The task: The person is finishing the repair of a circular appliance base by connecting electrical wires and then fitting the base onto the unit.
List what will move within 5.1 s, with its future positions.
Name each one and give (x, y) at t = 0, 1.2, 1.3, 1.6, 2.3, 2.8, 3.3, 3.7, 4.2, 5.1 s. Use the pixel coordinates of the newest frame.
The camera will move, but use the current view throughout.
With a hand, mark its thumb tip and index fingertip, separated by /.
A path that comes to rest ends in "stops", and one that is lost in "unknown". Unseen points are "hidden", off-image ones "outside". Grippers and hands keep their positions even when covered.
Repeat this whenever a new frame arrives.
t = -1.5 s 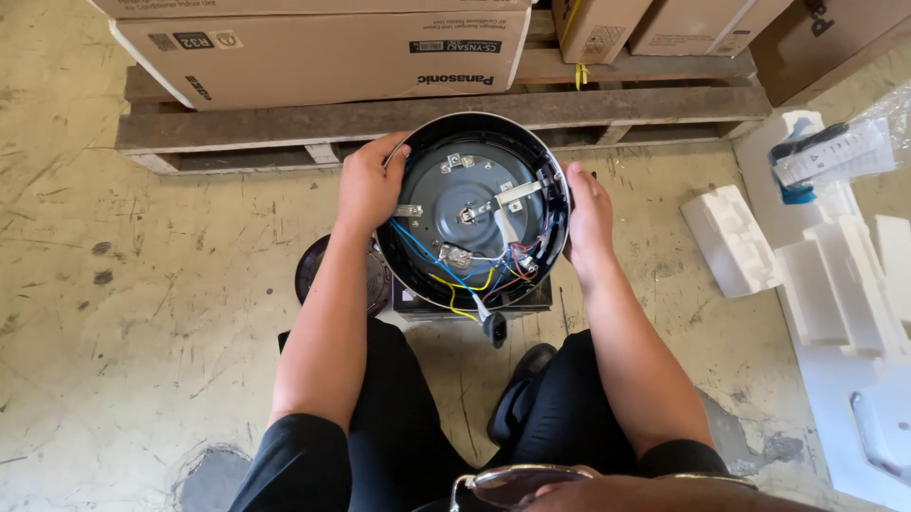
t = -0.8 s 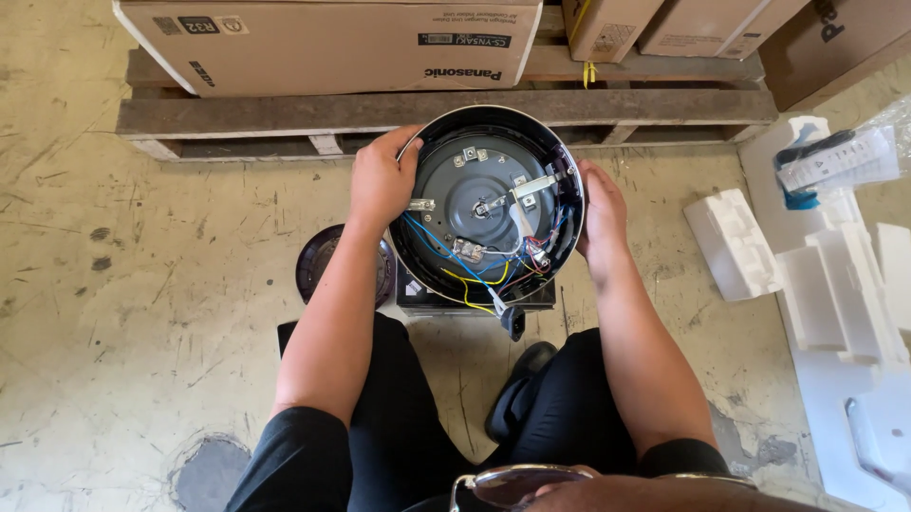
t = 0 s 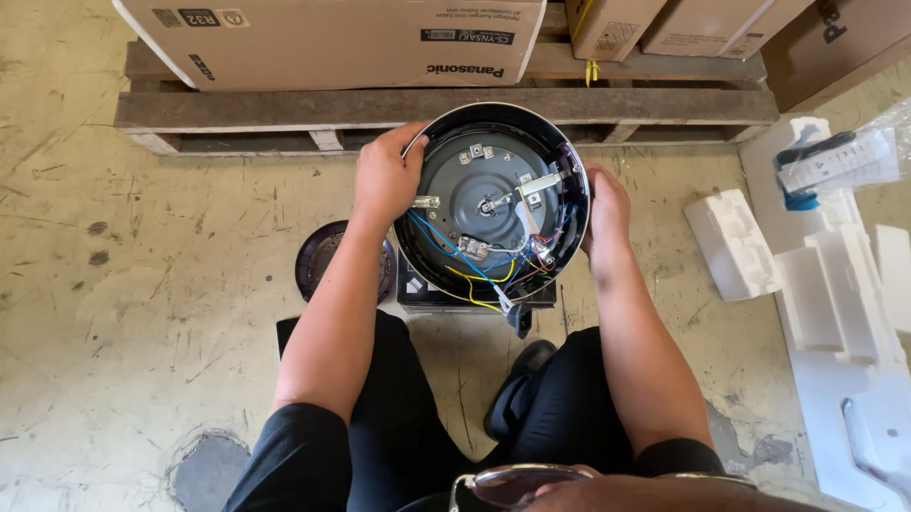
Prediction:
round black appliance body with exposed wiring: (491, 202) (489, 212) (490, 211) (488, 212) (491, 212) (489, 212) (488, 221) (486, 237) (488, 218) (489, 214)
left hand: (421, 140)/(433, 126) (430, 148)/(426, 145) (430, 146)/(427, 145) (429, 146)/(425, 144) (427, 146)/(425, 143) (425, 147)/(423, 145) (429, 156)/(406, 161) (416, 174)/(404, 176) (424, 151)/(413, 157) (426, 148)/(416, 157)
right hand: (588, 168)/(581, 170) (602, 148)/(574, 166) (590, 152)/(575, 172) (577, 154)/(571, 173) (575, 161)/(574, 161) (587, 155)/(573, 166) (571, 166)/(573, 172) (555, 197)/(573, 176) (565, 171)/(580, 170) (562, 168)/(583, 166)

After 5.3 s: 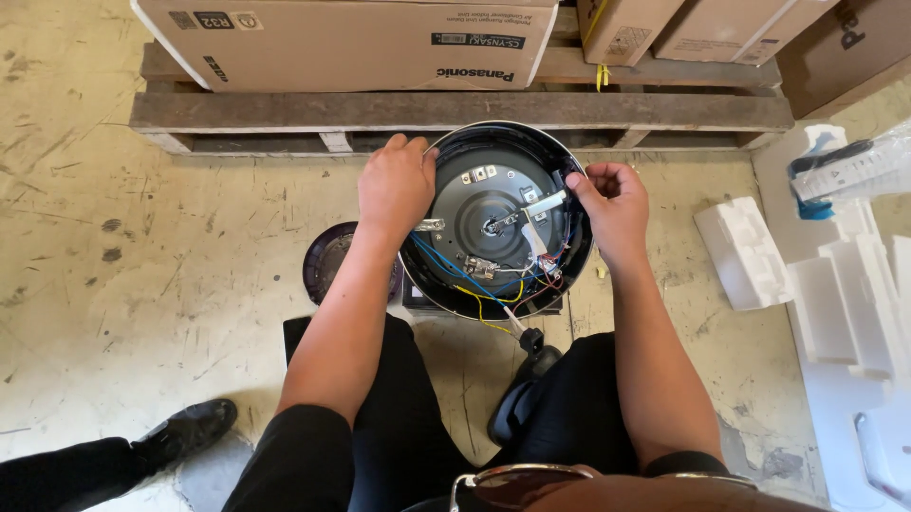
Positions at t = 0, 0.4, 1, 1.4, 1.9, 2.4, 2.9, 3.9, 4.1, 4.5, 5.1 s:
left hand: (431, 154)/(421, 161) (431, 152)/(418, 159) (430, 152)/(415, 166) (430, 151)/(417, 164) (435, 148)/(442, 139) (429, 142)/(449, 126) (427, 141)/(448, 128) (428, 132)/(426, 149) (437, 133)/(429, 144) (430, 144)/(438, 144) (437, 149)/(443, 148)
right hand: (567, 175)/(589, 171) (585, 166)/(582, 173) (581, 170)/(581, 172) (596, 162)/(573, 177) (604, 163)/(585, 175) (586, 164)/(583, 168) (609, 161)/(588, 175) (596, 166)/(589, 172) (622, 160)/(601, 174) (587, 167)/(584, 187) (590, 166)/(591, 179)

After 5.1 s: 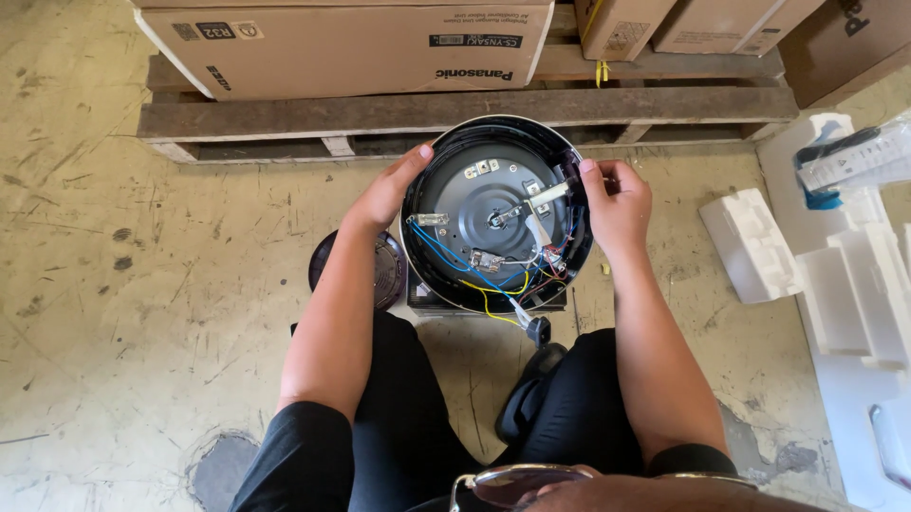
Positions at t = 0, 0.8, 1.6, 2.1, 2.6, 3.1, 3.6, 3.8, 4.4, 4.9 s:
right hand: (586, 161)/(588, 174) (584, 162)/(586, 176) (585, 159)/(591, 168) (584, 160)/(588, 172) (583, 159)/(600, 157) (582, 160)/(598, 155) stops

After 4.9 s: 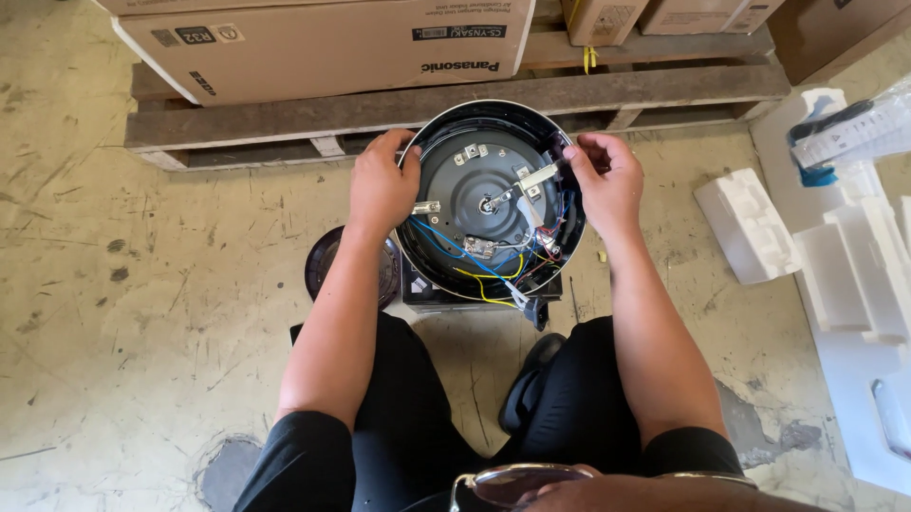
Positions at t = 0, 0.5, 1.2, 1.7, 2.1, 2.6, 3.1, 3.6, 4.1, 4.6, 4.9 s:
round black appliance body with exposed wiring: (490, 201) (487, 191) (498, 184) (498, 180) (502, 191) stops
left hand: (413, 150)/(416, 140) (414, 141)/(406, 138) (411, 141)/(408, 126) (419, 161)/(414, 113) (420, 165)/(416, 120) stops
right hand: (567, 148)/(581, 139) (564, 133)/(572, 135) (568, 120)/(573, 136) (570, 124)/(572, 132) (571, 135)/(576, 151) stops

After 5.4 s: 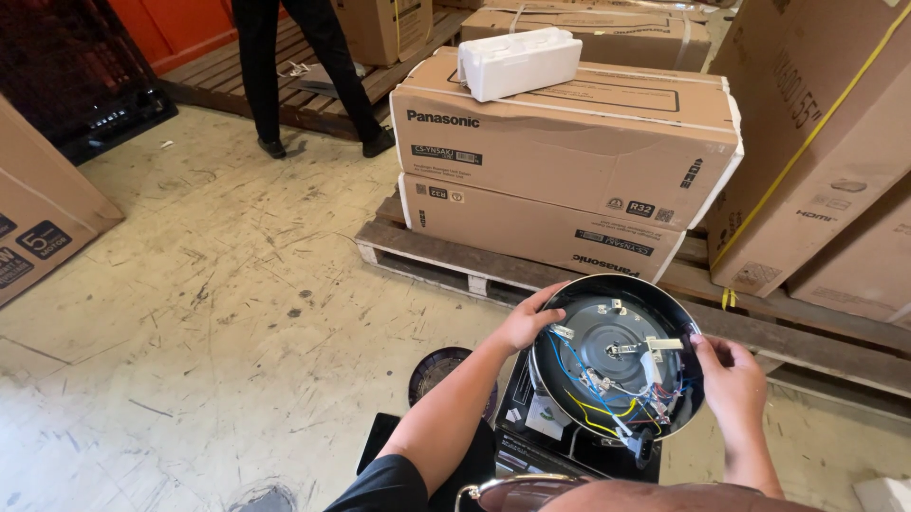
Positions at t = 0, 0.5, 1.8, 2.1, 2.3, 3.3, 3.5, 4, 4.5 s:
left hand: (562, 313)/(570, 284) (563, 313)/(571, 284) (567, 316)/(572, 285) (565, 316)/(572, 284) (567, 317)/(573, 285) (568, 319)/(574, 286) (568, 319)/(574, 286) (567, 320)/(573, 287) (605, 360)/(609, 351)

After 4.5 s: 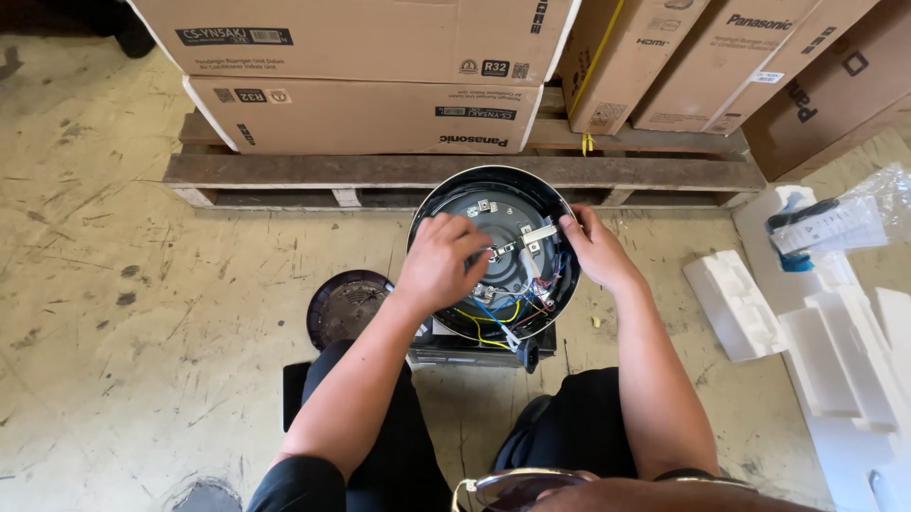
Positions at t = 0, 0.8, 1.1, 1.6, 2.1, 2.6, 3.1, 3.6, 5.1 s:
left hand: (487, 258)/(488, 247) (489, 258)/(485, 250) (489, 257)/(486, 247) (487, 255)/(484, 244) (443, 216)/(445, 206) (422, 221)/(429, 201) (411, 235)/(417, 218) (419, 226)/(432, 205) (422, 217)/(433, 204)
right hand: (565, 220)/(564, 213) (565, 213)/(570, 214) (567, 211)/(568, 211) (563, 208)/(575, 200) (568, 211)/(576, 203) (564, 220)/(574, 204) (581, 255)/(571, 211) (571, 255)/(573, 222) (563, 205)/(557, 224)

